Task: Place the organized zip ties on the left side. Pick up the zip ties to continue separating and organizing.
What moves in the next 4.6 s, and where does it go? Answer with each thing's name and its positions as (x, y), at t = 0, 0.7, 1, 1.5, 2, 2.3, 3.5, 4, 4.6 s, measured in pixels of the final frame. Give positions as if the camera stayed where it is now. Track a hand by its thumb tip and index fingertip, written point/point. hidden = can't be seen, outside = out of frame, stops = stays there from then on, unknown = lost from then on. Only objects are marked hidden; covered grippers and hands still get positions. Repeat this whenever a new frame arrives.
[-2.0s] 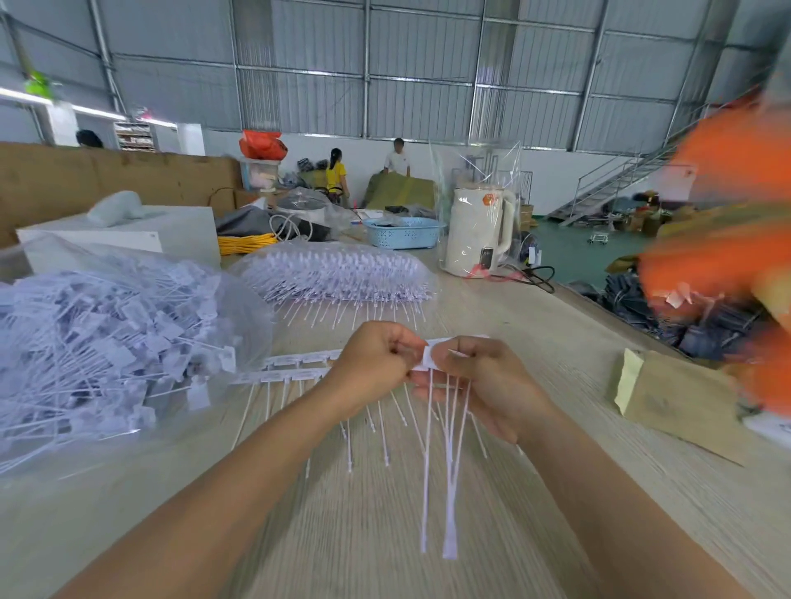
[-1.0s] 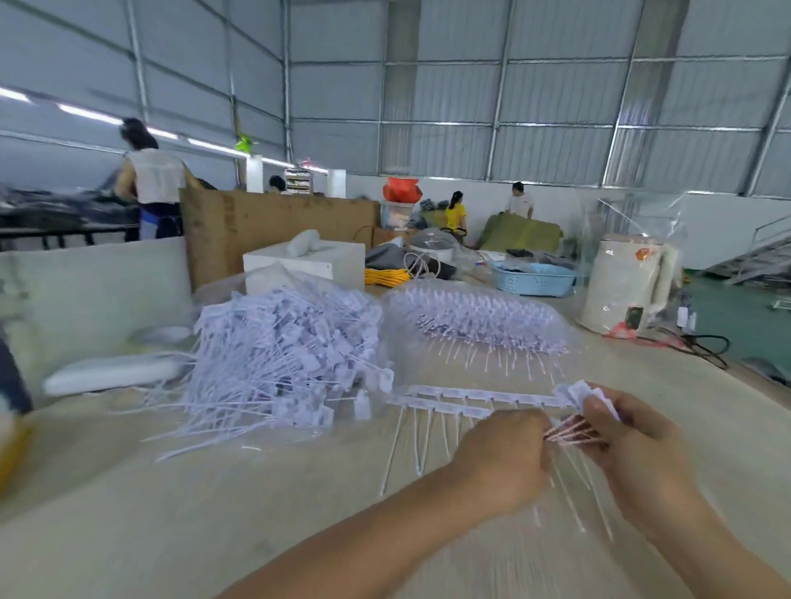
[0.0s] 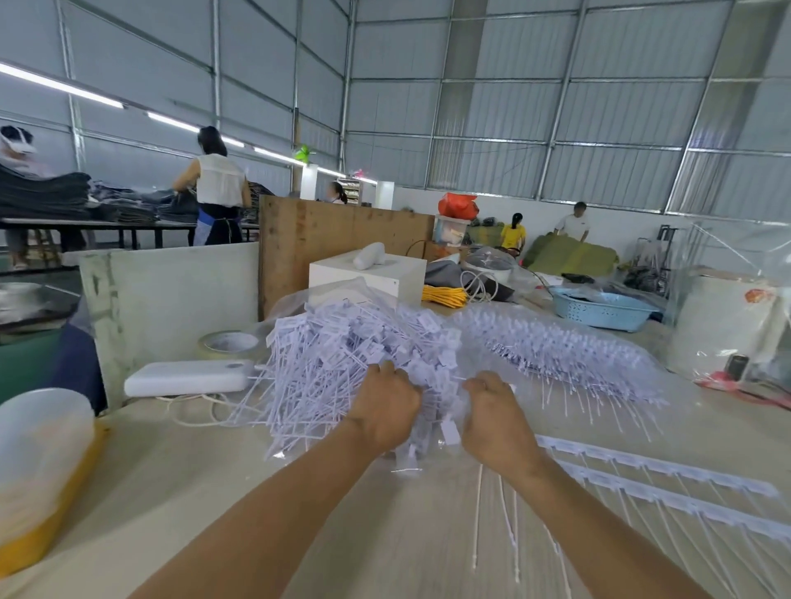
strip of white zip ties: (661, 499) (661, 499) (661, 499) (661, 499) (661, 499) (729, 534) (752, 578) (709, 593) (702, 563)
clear plastic bag of zip ties: (365, 368) (372, 368) (373, 374) (376, 381) (416, 392) stops
left hand: (395, 398)/(406, 383) (446, 411)/(463, 375) (463, 435)/(472, 387) (437, 442)/(447, 407) (635, 528)/(628, 532) (644, 508)/(618, 454) (737, 512)/(739, 551) (761, 521)/(764, 554) (716, 499)/(748, 497)
right hand: (470, 421)/(466, 380) (530, 354)/(513, 351) (563, 391)/(550, 379) (541, 404)/(539, 386) (731, 522)/(737, 490) (741, 555)/(739, 516) (781, 552)/(776, 538) (779, 556)/(790, 551) outside

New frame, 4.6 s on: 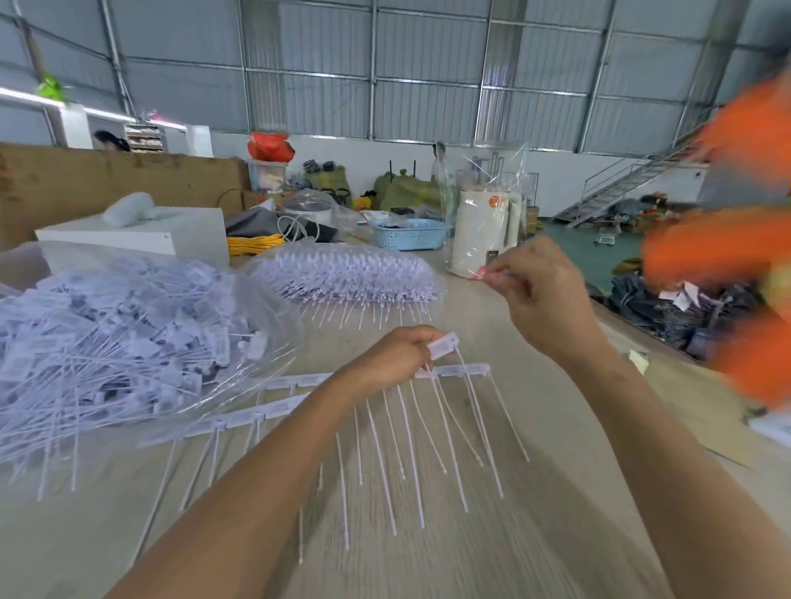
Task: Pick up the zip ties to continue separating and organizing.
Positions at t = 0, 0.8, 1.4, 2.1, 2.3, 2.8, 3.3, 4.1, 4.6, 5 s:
strip of white zip ties: (328, 398) (346, 407) (356, 399) (365, 404) (366, 402) (371, 399) (352, 387) (367, 396) (367, 393) (357, 380)
bunch of white zip ties: hidden hidden (543, 370) (475, 411) (477, 406) (476, 407) (540, 381) (462, 408) (462, 410) (472, 391)
left hand: (428, 354)/(449, 346) (445, 364)/(436, 389) (423, 338)/(428, 358) (428, 373)/(426, 355) (431, 368)/(426, 389) (430, 350)/(422, 366) (414, 343)/(412, 363) (419, 386)/(428, 355) (422, 353)/(412, 379) (419, 343)/(405, 353)
right hand: (491, 274)/(487, 279) (443, 350)/(450, 365) (535, 324)/(543, 325) (438, 344)/(446, 358) (442, 342)/(445, 349) (445, 344)/(447, 353) (524, 328)/(524, 335) (433, 349)/(436, 352) (435, 361)/(437, 365) (460, 328)/(459, 327)

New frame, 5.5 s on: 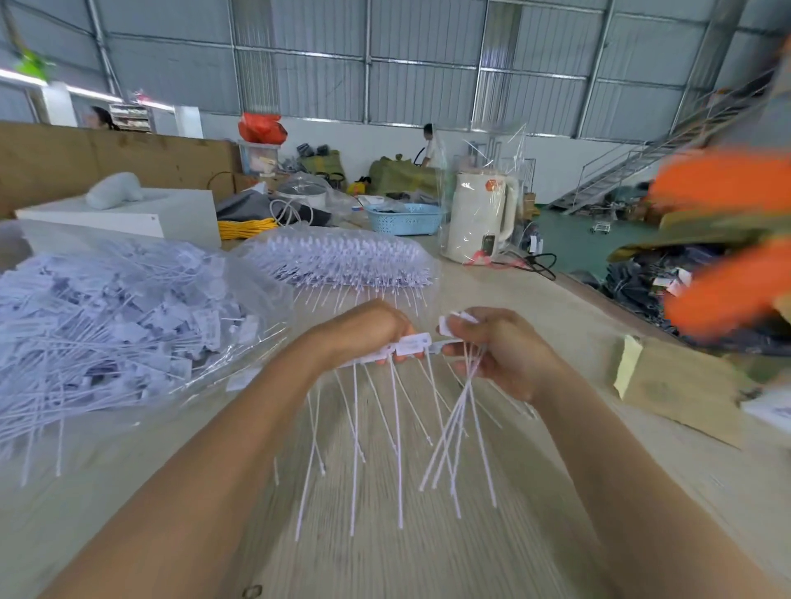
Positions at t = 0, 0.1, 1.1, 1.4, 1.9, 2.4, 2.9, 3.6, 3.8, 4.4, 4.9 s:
strip of white zip ties: (368, 364) (370, 365) (374, 372) (374, 364) (350, 365) (363, 358) (367, 376) (373, 367) (370, 368) (357, 364) (353, 360)
bunch of white zip ties: (467, 383) (457, 387) (467, 394) (465, 395) (475, 383) (514, 364) (463, 409) (467, 388) (467, 395) (470, 389) (479, 381)
left hand: (395, 341)/(410, 360) (391, 346)/(398, 363) (415, 344)/(418, 352) (403, 339)/(414, 346) (410, 332)/(417, 340) (390, 347)/(415, 348) (410, 366)/(424, 335) (417, 349)/(419, 347) (417, 354)/(418, 354) (406, 353)/(408, 360) (421, 346)/(414, 356)
right hand: (441, 323)/(440, 329) (427, 333)/(429, 342) (431, 347)/(436, 353) (426, 343)/(439, 349) (435, 323)/(442, 326) (482, 305)/(474, 309) (421, 356)/(421, 347) (434, 335)/(435, 338) (431, 353)/(456, 366) (423, 343)/(450, 352) (434, 340)/(481, 347)

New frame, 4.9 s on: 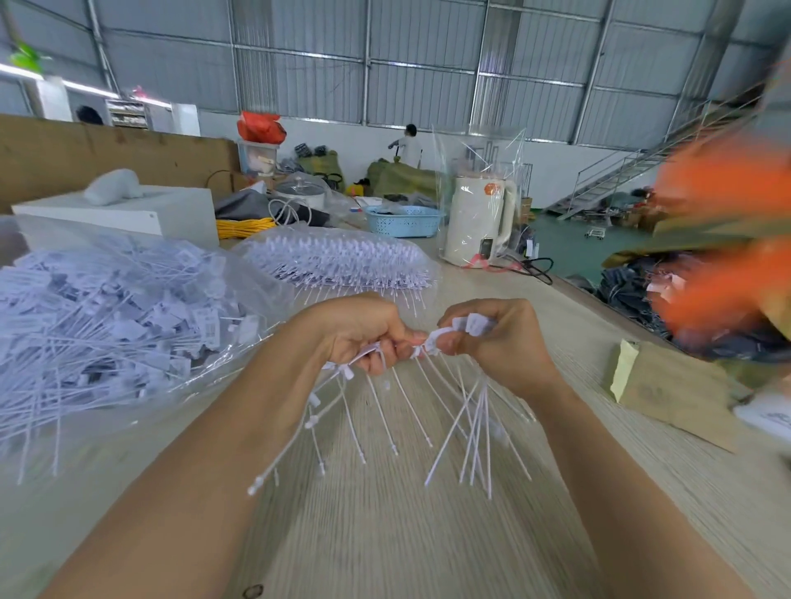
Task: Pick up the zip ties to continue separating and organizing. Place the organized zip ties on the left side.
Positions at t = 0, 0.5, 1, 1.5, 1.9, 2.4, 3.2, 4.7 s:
strip of white zip ties: (356, 361) (363, 366) (348, 403) stops
bunch of white zip ties: (480, 383) (512, 336) (473, 352) (295, 322) (38, 352) hidden hidden hidden
clear plastic bag of zip ties: (126, 325) (126, 325) (126, 325) (126, 325) (126, 325) (129, 325) (109, 327) (58, 337)
left hand: (422, 348)/(415, 357) (406, 352)/(403, 363) (465, 297)/(444, 338) (285, 356)/(275, 383) outside (52, 336)/(54, 292) (157, 341)/(97, 283) (207, 351)/(181, 282)
right hand: (435, 341)/(482, 349) (507, 292)/(516, 290) (455, 309)/(460, 309) (279, 288)/(292, 292) (91, 310)/(126, 331) (205, 281)/(235, 231) (257, 299)/(240, 248) (250, 324)/(216, 286)

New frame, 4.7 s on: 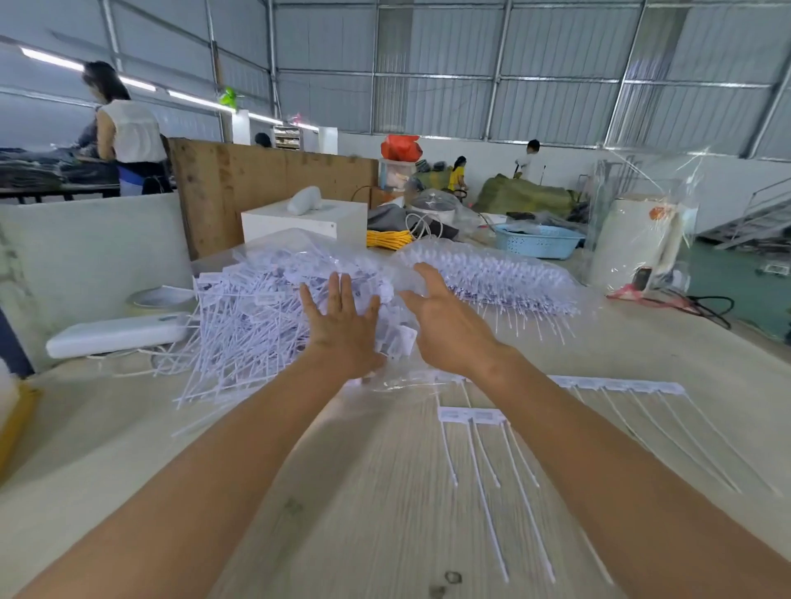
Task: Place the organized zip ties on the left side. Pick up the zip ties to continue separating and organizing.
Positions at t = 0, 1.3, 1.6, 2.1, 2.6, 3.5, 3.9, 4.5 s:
strip of white zip ties: (477, 420) (520, 415) (556, 403) (552, 409) (555, 389) (567, 383) (590, 362) (589, 363)
bunch of white zip ties: hidden hidden hidden hidden (729, 421) (683, 428) (692, 430) (699, 456)
clear plastic bag of zip ties: (297, 321) (406, 319) stops
left hand: (387, 349)/(372, 286) (543, 418)/(543, 401) (597, 405)/(600, 391) (625, 400)/(580, 414) (622, 379)/(623, 391) (602, 372)/(617, 369) (605, 362)/(608, 357) (578, 328)/(606, 344)
right hand: (433, 331)/(406, 293) (608, 443)/(606, 459) (625, 352)/(598, 402) (623, 385)/(641, 410) (697, 344)/(712, 362) (638, 355)/(626, 368) (670, 334)/(639, 358) (630, 364)/(637, 382)

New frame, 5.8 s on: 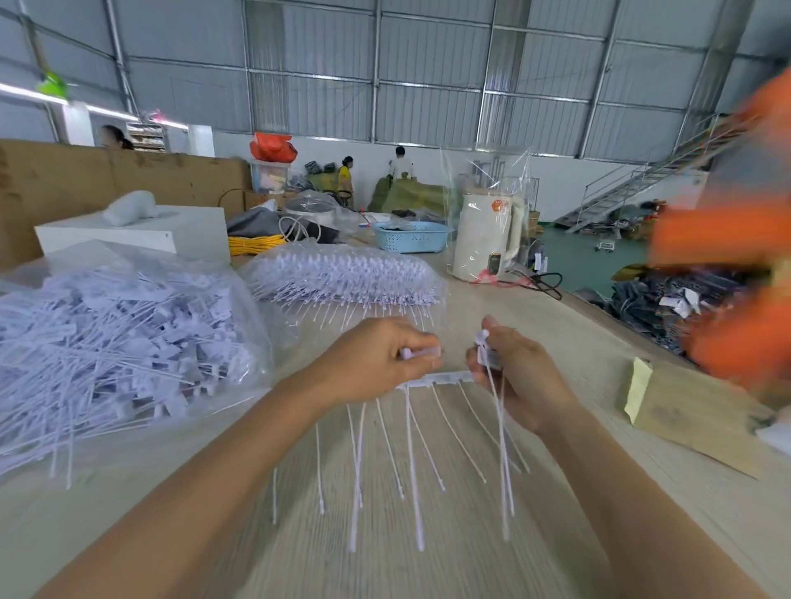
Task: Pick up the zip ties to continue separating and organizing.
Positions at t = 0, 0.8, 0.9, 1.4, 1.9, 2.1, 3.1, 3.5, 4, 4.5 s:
strip of white zip ties: (402, 377) (413, 381) (426, 363) (425, 375) (405, 332) (397, 367) hidden hidden hidden hidden
bunch of white zip ties: (494, 389) (483, 420) (484, 408) (472, 392) (542, 378) (522, 370) (480, 362) (450, 360) (460, 381) (342, 357)
left hand: (441, 361)/(441, 356) (455, 392)/(439, 282) (466, 386)/(444, 287) (420, 351)/(415, 350) (431, 308)/(444, 338) (435, 325)/(448, 324) (495, 363)/(473, 324) (465, 371)/(465, 394) (479, 379)/(488, 366) (333, 376)/(327, 399)
right hand: (479, 324)/(474, 339) (426, 343)/(426, 369) (442, 334)/(438, 355) (455, 314)/(453, 350) (539, 320)/(541, 318) (501, 314)/(505, 326) (498, 314)/(498, 311) (482, 307)/(460, 313) (445, 329)/(441, 346) (337, 302)/(345, 336)

